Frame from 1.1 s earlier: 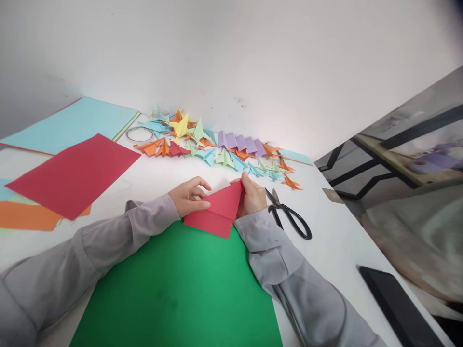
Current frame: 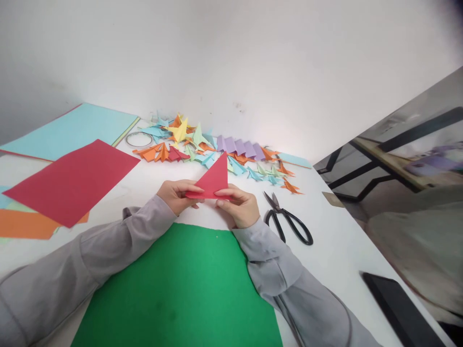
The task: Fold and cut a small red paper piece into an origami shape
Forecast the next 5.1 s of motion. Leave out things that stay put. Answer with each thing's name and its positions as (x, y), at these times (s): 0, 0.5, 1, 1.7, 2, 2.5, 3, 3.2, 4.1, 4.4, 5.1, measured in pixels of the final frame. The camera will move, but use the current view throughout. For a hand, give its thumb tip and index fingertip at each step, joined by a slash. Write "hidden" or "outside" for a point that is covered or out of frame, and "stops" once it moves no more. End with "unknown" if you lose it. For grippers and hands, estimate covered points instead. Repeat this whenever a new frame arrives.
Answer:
small folded red paper: (214, 180) (219, 181) (218, 187) (228, 195) (221, 203) (225, 203) (228, 209) (229, 208) (229, 209) (227, 204) (228, 199)
left hand: (205, 199)/(204, 192) (206, 199)/(205, 197) (206, 199)/(203, 194) (204, 201)/(198, 203) (201, 203)/(207, 194) (201, 200)/(206, 197) (201, 203)/(208, 202) (198, 202)/(208, 200) (203, 205)/(210, 206) (201, 203)/(210, 204) (210, 202)/(206, 204)
right hand: (213, 201)/(216, 193) (210, 203)/(216, 195) (211, 199)/(231, 181) (208, 205)/(214, 193) (209, 206)/(212, 198) (208, 206)/(211, 201) (212, 206)/(214, 204) (213, 206)/(214, 204) (212, 207)/(215, 206) (211, 208)/(218, 191) (209, 204)/(218, 193)

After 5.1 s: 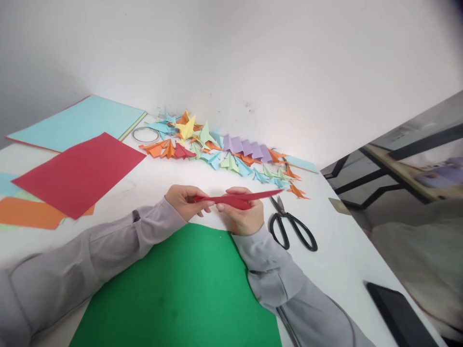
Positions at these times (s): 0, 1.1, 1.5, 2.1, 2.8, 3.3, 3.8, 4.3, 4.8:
small folded red paper: (236, 200) (236, 205) (239, 205) stops
left hand: (217, 202)/(212, 203) (212, 205)/(215, 206) (216, 208)/(215, 204) (213, 208)/(215, 210) (209, 204)/(213, 208) stops
right hand: (215, 204)/(225, 193) (221, 208)/(229, 204) (222, 208)/(231, 203) (220, 210)/(229, 205) (224, 210)/(229, 205) stops

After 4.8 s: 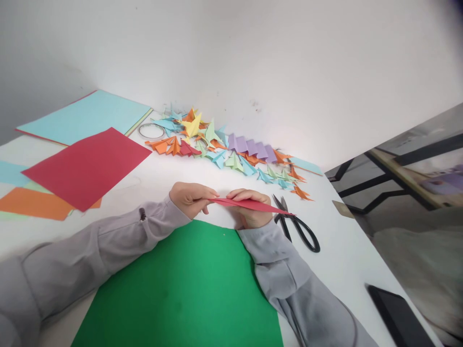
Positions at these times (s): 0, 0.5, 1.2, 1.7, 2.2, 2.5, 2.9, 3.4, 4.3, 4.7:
small folded red paper: (247, 204) (246, 205) (246, 198) (244, 190) (240, 185) (235, 182) (222, 199) (209, 187) (216, 203) (215, 205)
left hand: (214, 200)/(219, 204) (216, 199)/(217, 201) (217, 197)/(215, 199) (231, 205)/(214, 201) (225, 198)/(216, 204) (225, 200)/(219, 200) (219, 209)/(224, 193) (223, 193)/(218, 188) (221, 192)/(211, 189) (220, 191)/(214, 193)
right hand: (231, 205)/(235, 200) (230, 205)/(235, 200) (227, 200)/(234, 193) (225, 195)/(229, 195) (225, 194)/(228, 194) (228, 191)/(228, 193) (222, 203)/(215, 203) (216, 204)/(215, 201) (223, 197)/(221, 202) (223, 196)/(224, 205)

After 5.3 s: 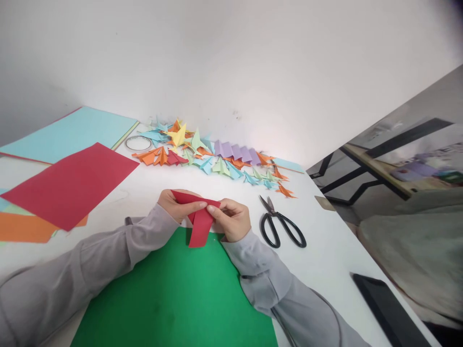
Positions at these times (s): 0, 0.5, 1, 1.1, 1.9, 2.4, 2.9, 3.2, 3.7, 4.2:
left hand: (208, 203)/(203, 201) (207, 202)/(208, 203) (207, 201)/(208, 204) (208, 202)/(208, 204) (208, 203)/(207, 206) (202, 191)/(195, 208) (203, 193)/(198, 211) (206, 200)/(203, 206) stops
right hand: (208, 206)/(212, 214) (212, 205)/(212, 205) (212, 203)/(213, 212) (211, 203)/(214, 213) (212, 203)/(213, 211) (210, 203)/(211, 212) (214, 197)/(214, 212) stops

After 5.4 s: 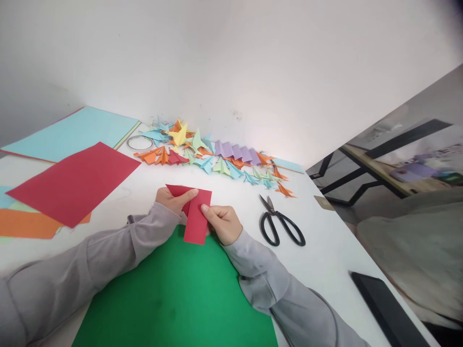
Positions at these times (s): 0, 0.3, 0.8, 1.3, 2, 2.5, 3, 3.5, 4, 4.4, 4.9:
small folded red paper: (195, 208) (195, 207) (194, 205) (192, 204) (190, 200) (192, 196) (197, 207) (197, 212) (210, 193) stops
left hand: (200, 190)/(193, 200) (199, 189)/(192, 200) (197, 185)/(191, 194) (195, 185)/(187, 199) (191, 181)/(182, 192) (198, 184)/(191, 189) (212, 211)/(207, 208) (211, 220)/(210, 215) (191, 201)/(203, 187) (209, 205)/(206, 202) (211, 209)/(203, 203)
right hand: (201, 205)/(202, 229) (196, 210)/(201, 230) (196, 211)/(204, 232) (188, 221)/(205, 228) (189, 219)/(206, 235) (189, 221)/(204, 232) (205, 200)/(207, 223) (213, 197)/(210, 224) (222, 189)/(220, 201) (213, 198)/(213, 203) (207, 202)/(215, 213)

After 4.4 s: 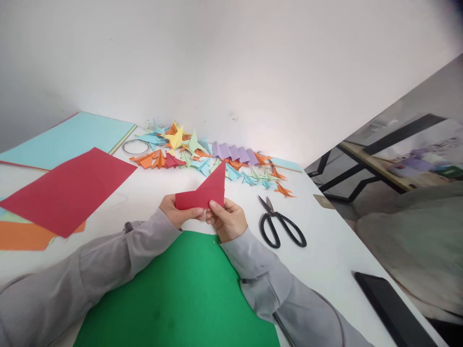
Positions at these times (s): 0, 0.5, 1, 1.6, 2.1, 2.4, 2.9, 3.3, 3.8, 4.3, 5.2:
small folded red paper: (207, 192) (208, 195) (221, 190) (210, 193) (212, 192) (208, 189) (210, 193) (207, 194) (210, 192) (212, 191) (206, 211)
left hand: (206, 209)/(203, 206) (208, 213)/(200, 207) (198, 198)/(193, 189) (209, 209)/(206, 210) (209, 207)/(202, 210) (204, 202)/(198, 205) (209, 207)/(201, 209) (208, 209)/(199, 209) (199, 192)/(191, 186) (189, 183)/(186, 174) (194, 188)/(190, 199)
right hand: (210, 202)/(211, 206) (204, 206)/(213, 217) (219, 198)/(227, 208) (207, 204)/(206, 211) (212, 206)/(221, 218) (222, 198)/(228, 212) (210, 205)/(212, 211) (203, 209)/(208, 218) (214, 200)/(224, 216) (220, 195)/(226, 215) (221, 193)/(215, 196)

